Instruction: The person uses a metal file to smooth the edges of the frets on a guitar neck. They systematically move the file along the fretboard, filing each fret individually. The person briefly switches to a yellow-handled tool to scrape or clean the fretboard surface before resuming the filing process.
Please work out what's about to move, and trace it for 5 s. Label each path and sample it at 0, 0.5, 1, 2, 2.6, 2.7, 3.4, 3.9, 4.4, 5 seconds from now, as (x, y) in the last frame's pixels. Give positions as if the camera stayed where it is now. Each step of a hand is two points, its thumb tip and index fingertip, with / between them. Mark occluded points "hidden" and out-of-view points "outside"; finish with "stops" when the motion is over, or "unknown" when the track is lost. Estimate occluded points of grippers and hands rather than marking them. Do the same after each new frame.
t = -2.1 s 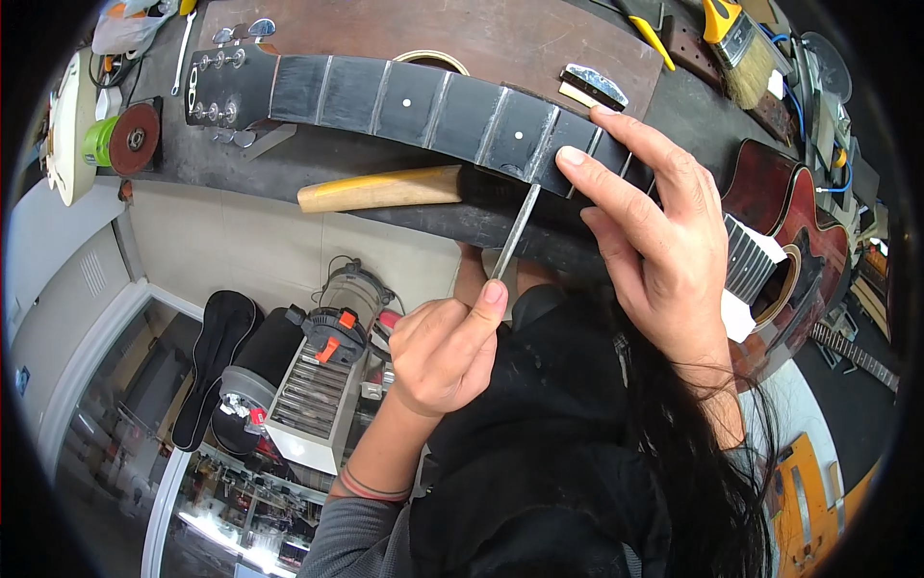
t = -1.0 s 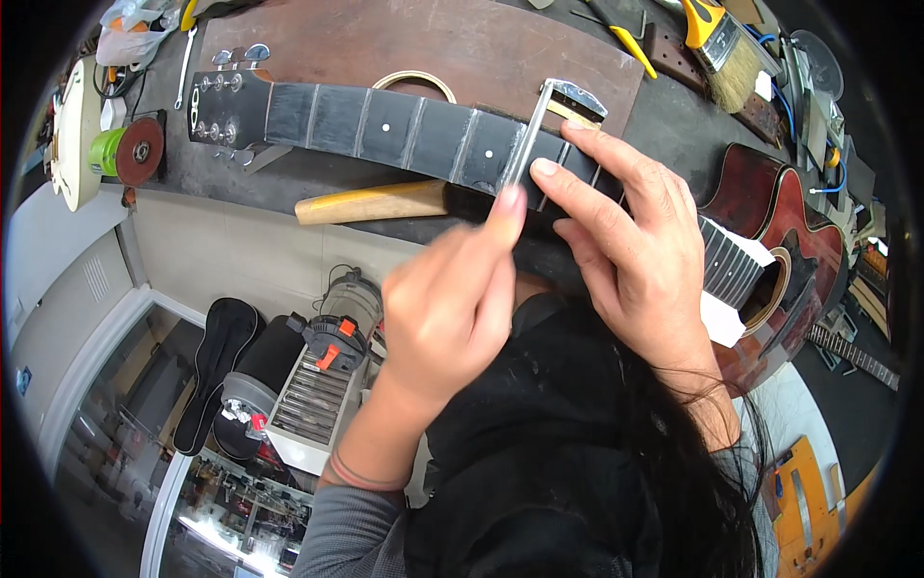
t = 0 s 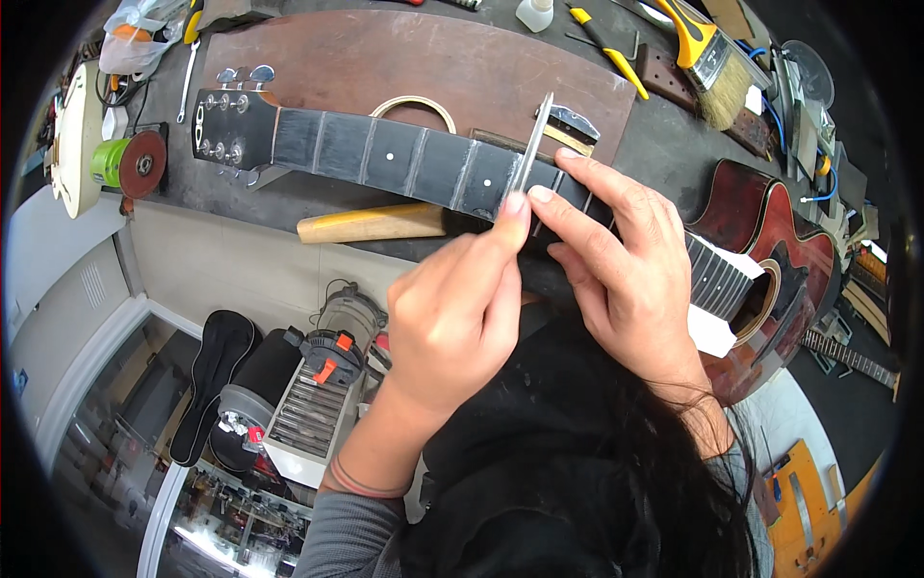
thin metal file: (525, 166) (491, 258) (522, 165) (517, 186) (487, 268) (518, 186) (515, 202) (501, 247) (376, 286) (517, 227)
left hand: (487, 271)/(510, 214) (470, 314)/(488, 267) (486, 269)/(511, 214) (484, 277)/(506, 229) (472, 307)/(490, 264) (482, 281)/(505, 231) (481, 286)/(500, 242) (474, 305)/(489, 275) (387, 338)/(363, 286) (489, 292)/(492, 261)
right hand: (570, 251)/(539, 197) (570, 255)/(537, 201) (570, 253)/(537, 195) (573, 252)/(537, 196) (574, 251)/(539, 196) (570, 250)/(538, 196) (577, 248)/(539, 195) (580, 246)/(543, 191) (561, 312)/(534, 297) (561, 243)/(589, 170)

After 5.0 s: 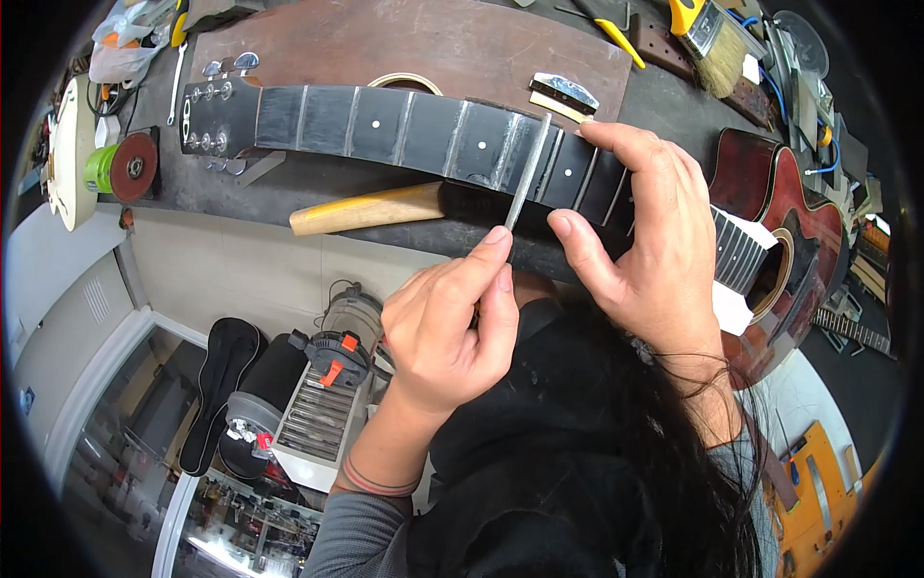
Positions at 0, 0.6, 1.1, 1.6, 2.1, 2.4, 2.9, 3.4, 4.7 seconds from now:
thin metal file: (520, 198) (510, 245) (539, 169) (513, 240) (537, 167) (539, 167) (515, 237) (529, 195) (512, 252)
left hand: (494, 271)/(495, 234) (487, 296)/(500, 269) (503, 264)/(523, 212) (495, 293)/(510, 256) (505, 262)/(525, 220) (506, 263)/(528, 204) (496, 296)/(514, 247) (501, 270)/(522, 221) (495, 289)/(514, 247)

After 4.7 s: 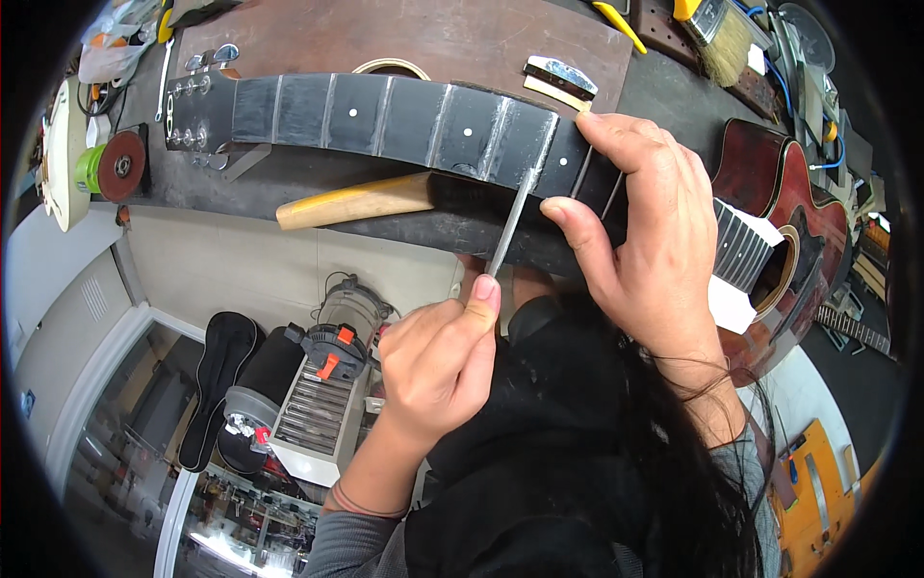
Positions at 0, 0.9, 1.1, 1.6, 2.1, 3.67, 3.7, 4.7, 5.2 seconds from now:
thin metal file: (502, 246) (494, 239) (505, 241) (502, 247) (541, 144) (510, 235) (503, 253) (550, 125) (501, 252)
left hand: (486, 285)/(504, 240) (471, 298)/(473, 267) (471, 300)/(481, 272) (484, 297)/(502, 254) (503, 245)/(527, 186) (486, 289)/(503, 248) (479, 299)/(494, 266) (506, 239)/(531, 183) (476, 299)/(491, 271)

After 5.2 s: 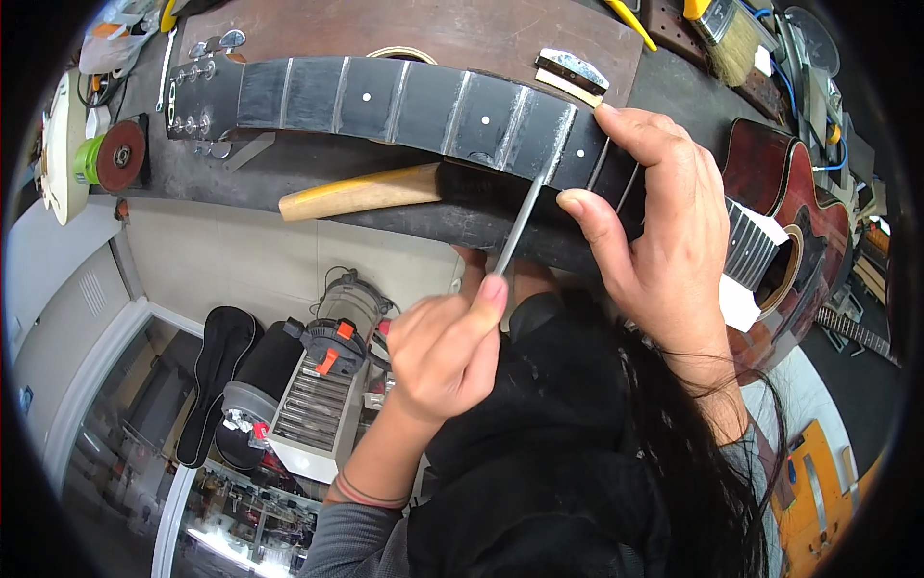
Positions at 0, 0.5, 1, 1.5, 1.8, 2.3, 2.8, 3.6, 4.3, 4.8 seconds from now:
thin metal file: (511, 246) (554, 151) (509, 247) (520, 228) (541, 185) (532, 180) (545, 152) (518, 220) (516, 221) (446, 319)
left hand: (484, 293)/(502, 265) (512, 248)/(540, 194) (481, 310)/(499, 275) (493, 289)/(513, 240) (505, 263)/(535, 199) (500, 265)/(526, 210) (511, 238)/(542, 180) (493, 283)/(520, 234) (493, 283)/(517, 235) (444, 380)/(432, 357)
right hand: (574, 195)/(603, 115) (574, 195)/(605, 111) (573, 197)/(603, 114) (569, 199)/(606, 116) (571, 200)/(607, 117) (567, 205)/(600, 119) (570, 204)/(604, 116) (565, 206)/(598, 118) (567, 199)/(601, 116) (626, 144)/(637, 82)

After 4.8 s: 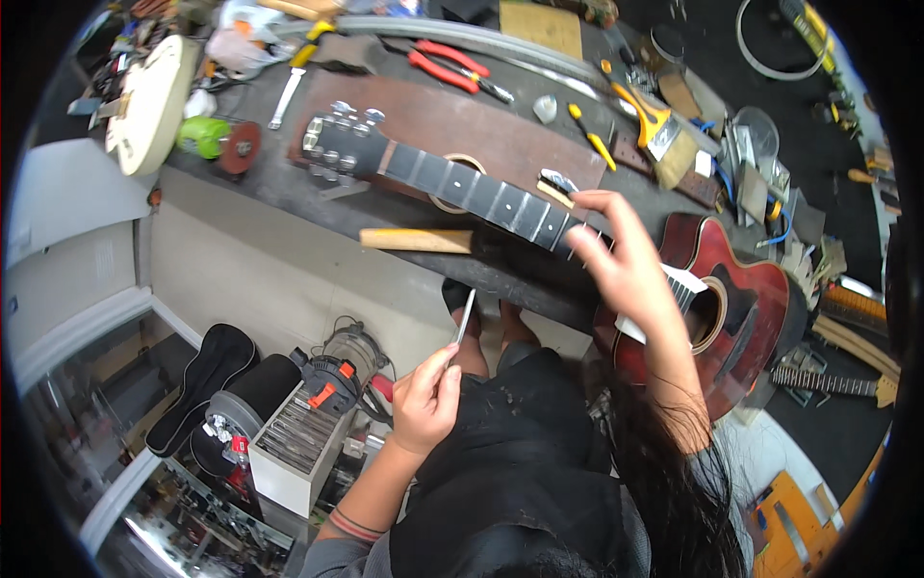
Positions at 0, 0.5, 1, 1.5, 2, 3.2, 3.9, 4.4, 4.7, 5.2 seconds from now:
thin metal file: (463, 325) (386, 417) (384, 404) (303, 369) (257, 353) (298, 296) (305, 352) (305, 330) (324, 339) (313, 312)
yellow-handled paintbrush: (654, 126) (641, 120) (671, 116) (663, 213) (461, 146) (660, 253) (320, 290) (382, 297) (368, 291) (432, 276)
left hand: (453, 370)/(450, 347) (403, 448)/(388, 430) (399, 436)/(383, 414) (314, 400)/(304, 376) (260, 387)/(257, 361) (278, 326)/(295, 300) (298, 334)/(307, 318) (290, 330)/(304, 317) (315, 331)/(333, 321) (291, 333)/(309, 316)
right hand: (579, 226)/(591, 193) (633, 149)/(653, 104) (671, 131)/(673, 115) (652, 233)/(691, 203) (456, 172)/(491, 148) (638, 261)/(657, 239) (354, 289)/(342, 237) (411, 311)/(403, 276) (405, 312)/(398, 269) (447, 292)/(450, 249)

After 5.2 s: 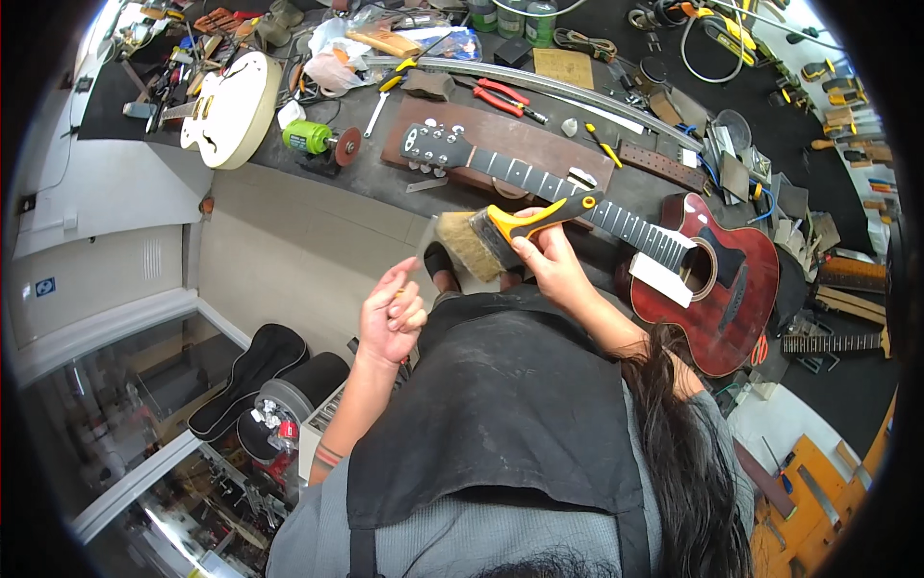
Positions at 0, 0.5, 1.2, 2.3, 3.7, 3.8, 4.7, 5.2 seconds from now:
thin metal file: (417, 256) (407, 251) (423, 243) (407, 248) (425, 262) (420, 274) (439, 285) (449, 308)
yellow-handled paintbrush: (505, 225) (504, 230) (496, 248) (665, 216) (663, 134) (662, 143) (653, 152) (653, 152)
left hand: (397, 272)/(415, 258) (392, 274)/(408, 258) (407, 251)/(420, 239) (403, 255)/(406, 242) (422, 274)/(422, 267) (418, 284)/(418, 278) (435, 294)/(439, 290) (446, 314)/(449, 309)
right hand: (513, 240)/(514, 213) (506, 247)/(509, 222) (504, 266)/(501, 242) (649, 215)/(669, 203) (665, 136)/(665, 124) (659, 147)/(660, 137) (601, 225)/(596, 206) (598, 237)/(584, 212)

